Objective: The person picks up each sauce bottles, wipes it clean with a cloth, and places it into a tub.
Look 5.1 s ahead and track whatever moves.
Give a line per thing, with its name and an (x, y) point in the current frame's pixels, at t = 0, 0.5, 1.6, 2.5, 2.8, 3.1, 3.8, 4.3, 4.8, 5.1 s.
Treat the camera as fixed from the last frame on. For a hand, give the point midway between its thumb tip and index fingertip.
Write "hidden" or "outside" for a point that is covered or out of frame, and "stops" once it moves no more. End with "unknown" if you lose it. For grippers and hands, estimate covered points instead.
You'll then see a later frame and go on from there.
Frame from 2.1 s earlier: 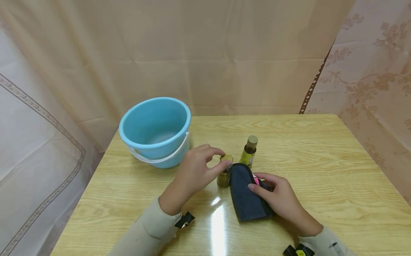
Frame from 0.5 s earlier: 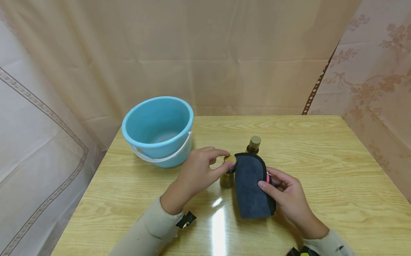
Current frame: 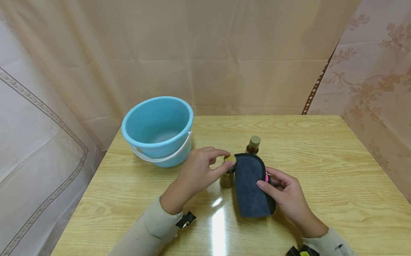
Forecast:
dark navy folded cloth: (252, 187) (252, 187) (248, 192) (249, 195) (250, 195) (249, 195) (249, 192) (250, 189) stops
right hand: (260, 176) (259, 176) (254, 179) (252, 182) (253, 181) (253, 181) (254, 178) (258, 176) stops

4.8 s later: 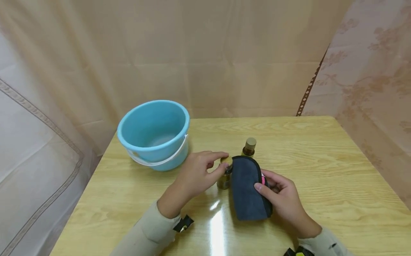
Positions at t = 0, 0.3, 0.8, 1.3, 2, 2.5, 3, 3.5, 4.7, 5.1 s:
right hand: (257, 178) (257, 179) (255, 179) (249, 181) (248, 185) (248, 184) (248, 181) (253, 179) (251, 180) (249, 181)

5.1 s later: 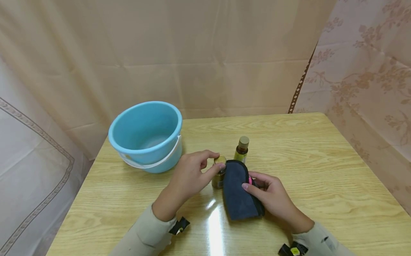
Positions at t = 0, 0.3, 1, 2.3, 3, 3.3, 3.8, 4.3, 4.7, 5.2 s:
right hand: (243, 179) (242, 181) (243, 182) (244, 178) (250, 175) (250, 175) (245, 177) (243, 180) stops

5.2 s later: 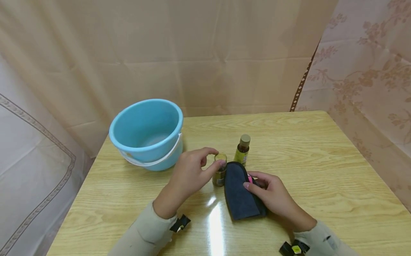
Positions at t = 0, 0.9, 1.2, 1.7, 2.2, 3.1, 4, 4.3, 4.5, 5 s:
dark navy folded cloth: (241, 193) (243, 185) (244, 185) (244, 186) (242, 190) (242, 193) (243, 186) (243, 186) (244, 186) (242, 189)
right hand: (244, 179) (251, 173) (253, 173) (249, 174) (245, 177) (245, 180) (251, 173) (252, 173) (251, 174) (246, 176)

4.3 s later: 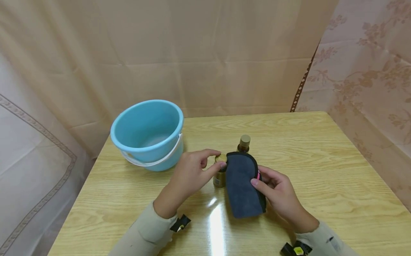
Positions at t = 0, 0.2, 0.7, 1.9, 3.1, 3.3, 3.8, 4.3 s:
dark navy folded cloth: (243, 186) (244, 186) (242, 190) (242, 194) (243, 181) (243, 182) (240, 192) (247, 198)
right hand: (252, 174) (251, 174) (247, 177) (244, 179) (249, 169) (247, 171) (242, 180) (251, 182)

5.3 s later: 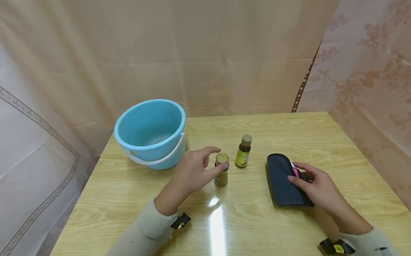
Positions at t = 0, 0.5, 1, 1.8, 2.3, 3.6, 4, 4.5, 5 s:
brown sauce bottle with gold cap: (222, 171) (220, 169) (217, 163) stops
left hand: (225, 158) (224, 157) (220, 151) (165, 137) (127, 112) (134, 126) stops
right hand: (289, 169) (290, 171) (290, 171) (285, 153) (265, 144) (216, 152) (216, 154) stops

